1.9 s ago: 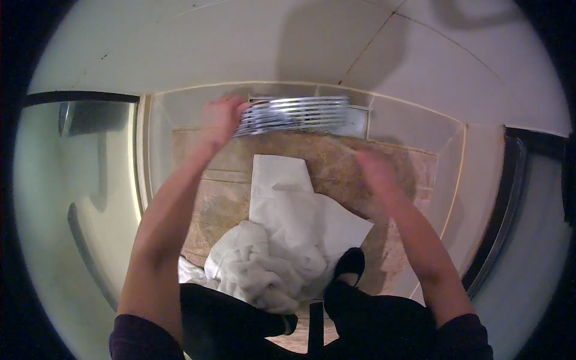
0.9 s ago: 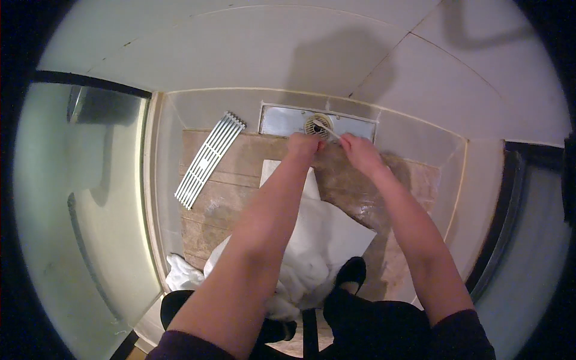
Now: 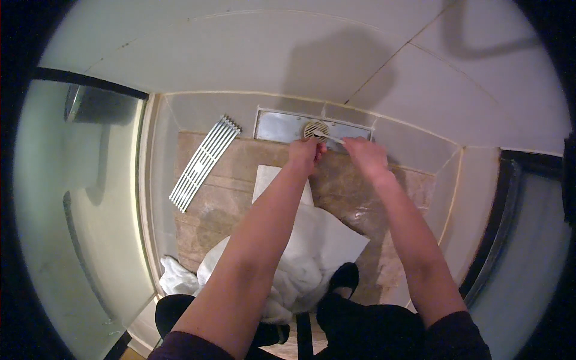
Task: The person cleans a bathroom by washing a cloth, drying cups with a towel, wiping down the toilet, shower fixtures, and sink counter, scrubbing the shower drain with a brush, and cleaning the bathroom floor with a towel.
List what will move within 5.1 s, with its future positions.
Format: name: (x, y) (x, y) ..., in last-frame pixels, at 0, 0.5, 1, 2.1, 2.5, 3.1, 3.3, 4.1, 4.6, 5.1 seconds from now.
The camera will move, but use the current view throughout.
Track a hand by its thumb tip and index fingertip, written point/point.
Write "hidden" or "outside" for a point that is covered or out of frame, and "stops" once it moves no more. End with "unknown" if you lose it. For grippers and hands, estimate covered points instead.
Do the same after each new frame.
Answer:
white toothbrush: (332, 136) (342, 134) (334, 144) (331, 146) (300, 121) (290, 124) (298, 97) (273, 127) (316, 137) (490, 187)
round beige drain strainer: (316, 131) (323, 133) (327, 147) (230, 154) (222, 170) (111, 168) (123, 165) (215, 186) (202, 171) (291, 137)
left hand: (316, 142)/(320, 144) (323, 138)/(326, 142) (313, 150)/(316, 154) (219, 158)/(216, 157) (211, 176)/(209, 173) (109, 179)/(114, 183) (118, 175)/(122, 177) (206, 184)/(205, 181) (191, 172)/(191, 170) (279, 135)/(277, 134)

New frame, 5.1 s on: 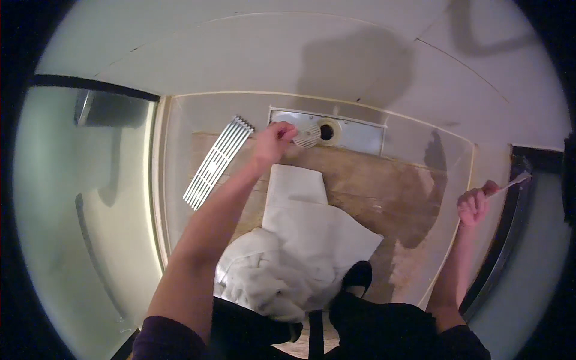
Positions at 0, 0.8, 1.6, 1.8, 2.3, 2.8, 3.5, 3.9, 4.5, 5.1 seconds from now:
white toothbrush: (504, 187) (405, 151) (369, 140) (369, 141) (364, 146) (349, 145) (380, 145) (347, 144) (500, 170) (452, 164)
round beige drain strainer: (307, 136) (330, 132) (349, 137) (359, 144) (339, 151) (293, 150) (225, 150) (244, 140) (326, 132) (327, 132)
left hand: (295, 134)/(293, 132) (234, 156)/(218, 139) (340, 136)/(336, 141) (351, 139)/(339, 143) (332, 151)/(319, 141) (282, 152)/(272, 135) (213, 154)/(204, 141) (232, 147)/(224, 134) (314, 134)/(310, 114) (227, 170)/(206, 148)
right hand: (488, 198)/(492, 189) (412, 163)/(409, 150) (383, 150)/(377, 142) (379, 152)/(371, 143) (382, 161)/(372, 149) (367, 156)/(357, 146) (390, 139)/(383, 137) (363, 151)/(358, 144) (486, 181)/(487, 183) (448, 181)/(443, 174)

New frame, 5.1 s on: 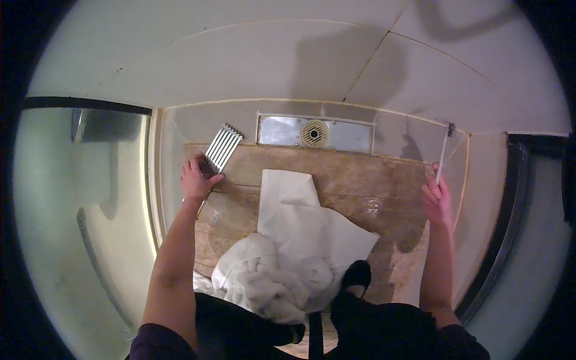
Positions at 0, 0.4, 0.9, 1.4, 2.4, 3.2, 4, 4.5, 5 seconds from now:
long slotted metal drain grate: (212, 163) (244, 162) (251, 160) (315, 133) (306, 137) stops
white toothbrush: (443, 157) (353, 144) (340, 146) (432, 146) (437, 191) (390, 331) outside outside (101, 334)
large white towel: (288, 250) (288, 250) (288, 250) (288, 250) (288, 250) (288, 250) outside outside outside
left hand: (220, 177)/(198, 158) (249, 177)/(232, 156) (252, 177)/(241, 156) (320, 144)/(329, 126) (305, 265)/(299, 212) (230, 321)/(192, 313) outside unknown
right hand: (440, 174)/(434, 167) (368, 157)/(362, 148) (363, 153)/(351, 154) (433, 161)/(424, 148) (442, 208)/(433, 194) (406, 332)/(392, 319) outside unknown

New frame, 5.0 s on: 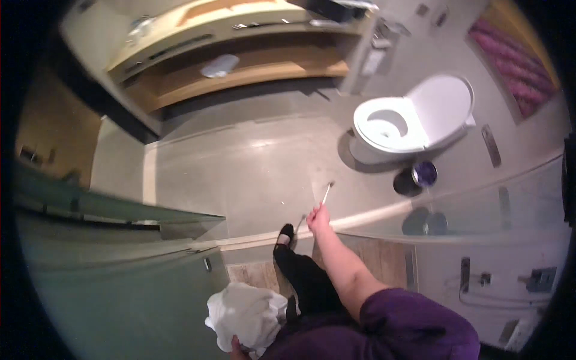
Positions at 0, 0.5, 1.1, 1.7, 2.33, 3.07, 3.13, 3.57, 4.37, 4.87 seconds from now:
white toothbrush: (326, 195) (421, 164) hidden hidden hidden hidden hidden hidden hidden hidden
large white towel: (245, 317) (204, 264) (265, 185) (291, 61) (290, 34) (260, 12) (252, 16) (248, 71) (259, 83) (264, 63)
left hand: (243, 337)/(235, 330) (199, 254)/(194, 252) (218, 121)/(222, 118) (155, 33)/(168, 33) outside/(163, 1) outside outside (209, 23)/(205, 23) (208, 30)/(210, 25) (214, 26)/(215, 21)
right hand: (322, 203)/(317, 210) (425, 175)/(427, 186) (268, 121)/(277, 126) outside outside outside outside (245, 17)/(248, 9) (256, 15)/(255, 11) (255, 19)/(260, 10)

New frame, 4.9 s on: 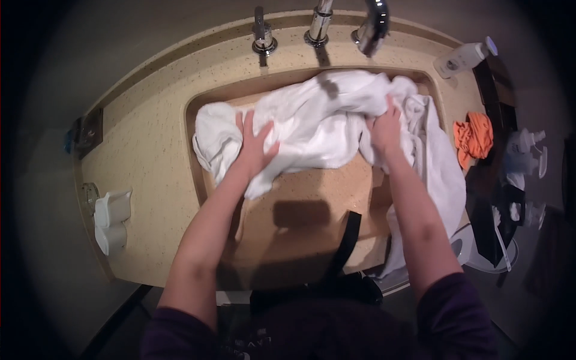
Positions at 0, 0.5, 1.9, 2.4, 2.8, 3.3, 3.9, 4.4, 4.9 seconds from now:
large white towel: (333, 126) (340, 171) (344, 207) (290, 176) (322, 136) (321, 137) (324, 121) (295, 131) (323, 142)
left hand: (277, 152)/(272, 130) (241, 193)/(227, 173) (168, 231)/(196, 194) (180, 156)/(165, 150) (249, 74)/(248, 58) (197, 78)/(191, 72) (219, 76)/(211, 62) (264, 65)/(257, 51) (249, 91)/(241, 71)
right hand: (367, 125)/(380, 102) (296, 227)/(309, 209) (464, 240)/(454, 223) (402, 166)/(375, 153) (383, 148)/(365, 133) (381, 141)/(362, 125) (368, 138)/(362, 123) (279, 41)/(276, 28) (258, 82)/(258, 70)

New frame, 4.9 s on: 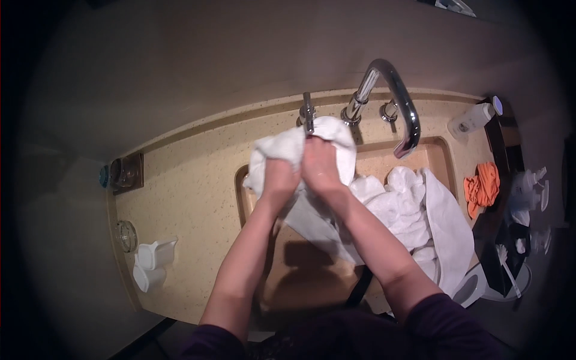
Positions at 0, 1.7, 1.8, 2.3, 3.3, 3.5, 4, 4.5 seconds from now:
large white towel: (360, 207) (374, 207) (371, 205) (391, 199) (384, 209) (391, 195) (401, 190) (406, 198)
left hand: (298, 160)/(291, 141) (338, 168)/(331, 163) (354, 130)/(350, 121) (372, 148)/(367, 135) (355, 151)/(347, 143) (373, 129)/(371, 127) (363, 141)/(361, 131) (365, 104)/(371, 88)
right hand: (306, 152)/(305, 140) (383, 146)/(376, 139) (374, 104)/(364, 106) (433, 140)/(430, 130) (383, 137)/(376, 129) (413, 113)/(405, 102) (415, 119)/(415, 105) (426, 188)/(421, 178)

